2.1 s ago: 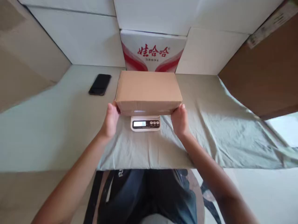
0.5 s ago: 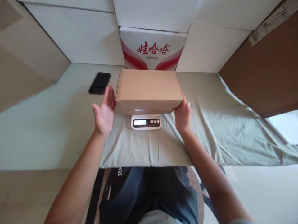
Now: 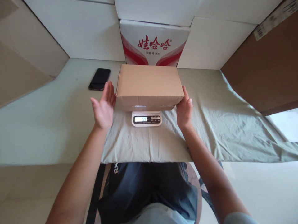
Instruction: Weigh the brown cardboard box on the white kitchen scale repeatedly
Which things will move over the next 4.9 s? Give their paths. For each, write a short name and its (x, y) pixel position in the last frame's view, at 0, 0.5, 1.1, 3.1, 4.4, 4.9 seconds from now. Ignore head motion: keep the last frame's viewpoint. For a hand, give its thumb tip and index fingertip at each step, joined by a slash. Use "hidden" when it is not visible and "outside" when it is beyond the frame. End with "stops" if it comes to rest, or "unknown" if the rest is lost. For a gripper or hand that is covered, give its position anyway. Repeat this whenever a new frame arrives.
small brown cardboard box: (149, 88) (149, 88) (149, 88) (147, 70) stops
left hand: (76, 101)/(108, 82) (95, 103)/(113, 82) (102, 101)/(115, 81) (113, 65)/(129, 63) (112, 65)/(125, 63) (118, 62)/(132, 68)
right hand: (191, 95)/(180, 83) (193, 94)/(181, 81) (186, 97)/(175, 84) (170, 70)/(162, 69) (175, 69)/(163, 66) unknown

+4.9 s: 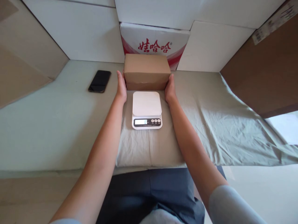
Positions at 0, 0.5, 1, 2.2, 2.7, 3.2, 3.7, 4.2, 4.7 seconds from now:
small brown cardboard box: (147, 72) (147, 65) (149, 81) (149, 90) stops
left hand: (118, 64)/(133, 70) (108, 56)/(130, 61) (100, 86)/(125, 78) (106, 95)/(127, 91) (103, 96)/(126, 92) (104, 96)/(124, 88) (104, 95)/(121, 85) (106, 95)/(125, 86) (108, 95)/(126, 87)

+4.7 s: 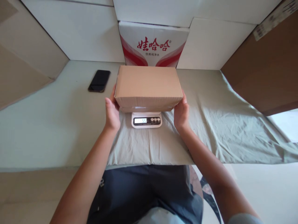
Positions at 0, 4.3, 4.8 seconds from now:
small brown cardboard box: (149, 90) (149, 90) (147, 72)
left hand: (107, 94)/(125, 86) (117, 62)/(129, 69) (116, 64)/(130, 74)
right hand: (183, 97)/(176, 87) (179, 71)/(165, 71) unknown

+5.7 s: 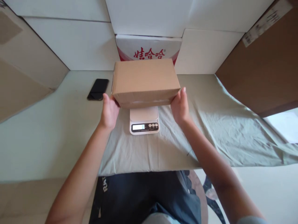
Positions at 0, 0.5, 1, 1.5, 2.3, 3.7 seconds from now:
small brown cardboard box: (146, 85) (143, 95) stops
left hand: (102, 89)/(126, 93) (94, 103)/(124, 99) (102, 104)/(124, 98) (104, 105)/(125, 100) (104, 105)/(123, 99) (98, 102)/(116, 91)
right hand: (187, 79)/(161, 78) (182, 94)/(159, 88) (183, 95)/(161, 89) (182, 95)/(160, 90) (179, 97)/(161, 90) (185, 96)/(165, 92)

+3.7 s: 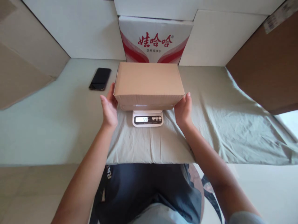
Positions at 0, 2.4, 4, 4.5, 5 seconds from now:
left hand: (99, 91)/(119, 81) (103, 89)/(124, 85) (104, 91)/(126, 88) (105, 92)/(127, 86) (105, 87)/(127, 84)
right hand: (193, 88)/(170, 83) (186, 88)/(165, 88) (192, 88)/(167, 87) (195, 90)/(166, 85) unknown

